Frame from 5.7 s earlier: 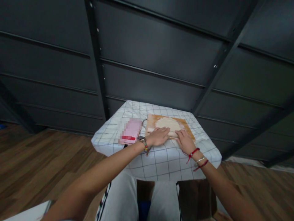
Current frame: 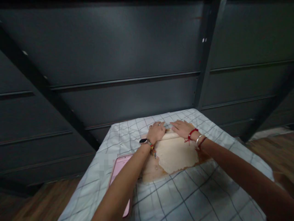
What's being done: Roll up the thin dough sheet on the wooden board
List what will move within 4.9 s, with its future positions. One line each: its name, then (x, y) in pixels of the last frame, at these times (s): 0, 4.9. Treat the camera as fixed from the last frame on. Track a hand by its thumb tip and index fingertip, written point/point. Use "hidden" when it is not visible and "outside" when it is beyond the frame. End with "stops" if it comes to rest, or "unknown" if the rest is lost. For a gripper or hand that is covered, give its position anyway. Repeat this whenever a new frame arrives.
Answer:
left hand: (164, 125)/(165, 122) (167, 130)/(165, 133)
right hand: (172, 126)/(170, 122) (178, 131)/(176, 128)

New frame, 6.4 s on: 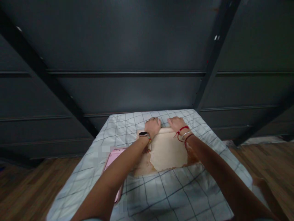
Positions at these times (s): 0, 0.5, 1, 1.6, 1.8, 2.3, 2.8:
wooden rolling pin: (165, 131) (163, 127) (162, 127) (165, 140) (165, 143) (164, 132) (163, 128)
left hand: (159, 120)/(158, 121) (155, 114)/(154, 117) (156, 115)/(154, 118) (162, 142)/(161, 133) (163, 150)/(162, 138) (160, 127)/(157, 122) (157, 121)/(156, 123)

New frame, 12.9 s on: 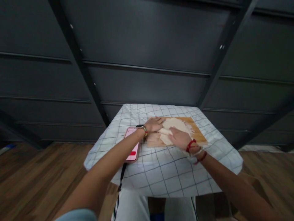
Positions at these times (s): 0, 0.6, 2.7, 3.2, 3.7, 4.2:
wooden rolling pin: (167, 132) (165, 142) (166, 131) (162, 135) (157, 135) (163, 131)
left hand: (162, 126)/(166, 119) (155, 136)/(161, 127) (165, 122)/(169, 115) (164, 122)/(169, 116) unknown
right hand: (168, 136)/(169, 128) (164, 156)/(160, 143) unknown

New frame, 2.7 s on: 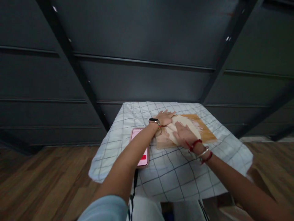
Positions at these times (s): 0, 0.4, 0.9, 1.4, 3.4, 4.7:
wooden rolling pin: (173, 129) (170, 134) (166, 134) (170, 130) (175, 130) (167, 138)

